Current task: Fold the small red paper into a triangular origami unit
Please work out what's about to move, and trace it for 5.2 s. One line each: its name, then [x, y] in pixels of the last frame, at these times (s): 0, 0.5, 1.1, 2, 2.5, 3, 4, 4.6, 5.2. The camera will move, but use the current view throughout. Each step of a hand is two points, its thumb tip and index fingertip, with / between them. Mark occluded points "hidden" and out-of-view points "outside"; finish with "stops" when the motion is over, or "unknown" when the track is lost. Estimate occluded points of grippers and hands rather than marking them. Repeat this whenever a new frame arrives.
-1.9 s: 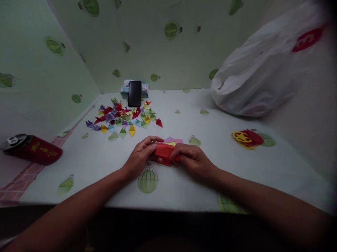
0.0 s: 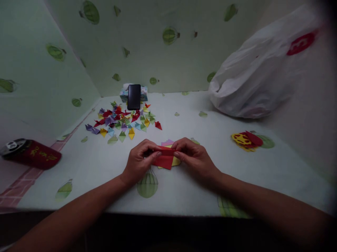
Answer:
small folded red paper: [166, 151] [167, 152] [166, 152] [167, 153] [167, 153] [166, 154] [167, 155] [167, 153] [173, 145]
left hand: [160, 152]/[160, 152] [160, 152]/[159, 151] [163, 155]/[162, 155] [165, 157]/[164, 159] [167, 158]/[166, 160] [165, 155]/[162, 157] [165, 155]/[162, 157] [164, 158]/[162, 163] [174, 150]/[168, 155]
right hand: [174, 153]/[176, 155] [173, 153]/[174, 153] [174, 154]/[176, 159] [172, 156]/[175, 162] [171, 157]/[173, 163] [172, 155]/[175, 161] [172, 154]/[178, 161] [171, 154]/[173, 159] [175, 147]/[176, 150]

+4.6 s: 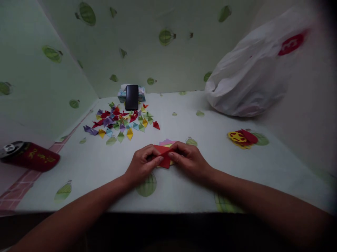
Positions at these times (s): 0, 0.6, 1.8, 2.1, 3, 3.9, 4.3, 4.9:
small folded red paper: [164, 152] [170, 144] [169, 141] [175, 137] [173, 141] stops
left hand: [162, 157]/[160, 162] [172, 149]/[165, 154] [171, 138]/[165, 145] [174, 144]/[170, 123] [172, 140]/[169, 145] [170, 137]/[166, 145] stops
right hand: [169, 153]/[171, 158] [172, 146]/[174, 149] [176, 137]/[179, 145] [180, 135]/[183, 142] [177, 141]/[180, 147] [180, 138]/[181, 141] stops

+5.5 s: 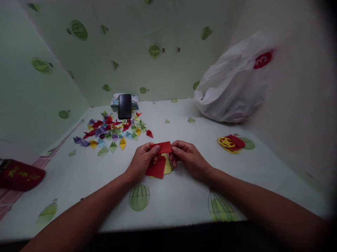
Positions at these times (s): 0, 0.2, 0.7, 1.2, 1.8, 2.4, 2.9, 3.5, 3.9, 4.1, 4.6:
small folded red paper: [163, 148] [163, 148] [166, 150] [166, 151] [166, 154] stops
left hand: [161, 146]/[157, 153] [161, 146]/[157, 152] [163, 148]/[159, 155] [162, 149]/[159, 155] [163, 152]/[163, 149] [163, 152]/[164, 151] [162, 153]/[165, 149] [162, 153]/[164, 151] [162, 152]/[161, 153] stops
right hand: [170, 148]/[171, 153] [170, 148]/[172, 153] [171, 150]/[172, 152] [172, 152]/[172, 152] [168, 153]/[170, 157] [170, 154]/[171, 157] [170, 154]/[171, 157] [170, 154]/[171, 157] [171, 156]/[171, 160] [172, 156]/[171, 161] [171, 147]/[175, 160]

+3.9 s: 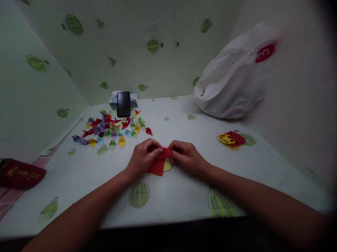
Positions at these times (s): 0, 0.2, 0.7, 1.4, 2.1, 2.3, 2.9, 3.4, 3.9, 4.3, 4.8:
left hand: [161, 149]/[160, 150] [161, 149]/[161, 150] [160, 149]/[159, 150] [163, 150]/[164, 152] [162, 146]/[165, 148] [164, 152]/[164, 150] [164, 149]/[162, 155] [162, 149]/[161, 155] [164, 152]/[162, 157] [162, 146]/[160, 154] [167, 152]/[160, 156]
right hand: [171, 153]/[170, 157] [171, 153]/[170, 158] [171, 144]/[174, 157] [168, 150]/[173, 158] [168, 150]/[173, 158] [168, 149]/[173, 156] [167, 150]/[173, 156] [164, 156]/[167, 156] [165, 153]/[170, 160] [169, 143]/[174, 152] [168, 145]/[171, 154]

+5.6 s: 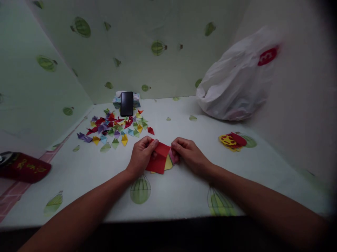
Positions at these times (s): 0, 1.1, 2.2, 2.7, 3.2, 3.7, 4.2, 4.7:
small folded red paper: [162, 150] [163, 149] [165, 157] [166, 158] [167, 157] [167, 157] [164, 153] [163, 152]
left hand: [159, 140]/[155, 148] [163, 142]/[160, 150] [166, 147]/[165, 154] [168, 149]/[167, 155] [168, 149]/[167, 152] [167, 148]/[165, 154] [165, 146]/[163, 155] [163, 146]/[160, 155]
right hand: [169, 144]/[173, 152] [167, 152]/[169, 153] [168, 151]/[171, 155] [169, 154]/[171, 156] [168, 151]/[172, 154] stops

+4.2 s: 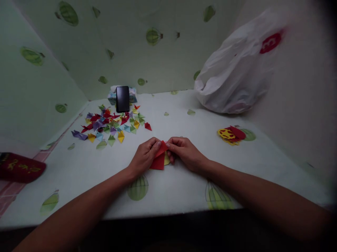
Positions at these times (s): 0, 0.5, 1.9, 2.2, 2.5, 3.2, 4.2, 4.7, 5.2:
small folded red paper: [161, 149] [160, 148] [159, 148] [159, 148] [159, 148] [162, 153] [163, 148] [166, 149] [167, 153]
left hand: [161, 142]/[160, 151] [160, 141]/[157, 151] [160, 139]/[156, 151] [159, 139]/[156, 151] [160, 140]/[158, 150] [165, 146]/[162, 154] [162, 143]/[158, 147] [165, 147]/[160, 150] [167, 149]/[164, 151]

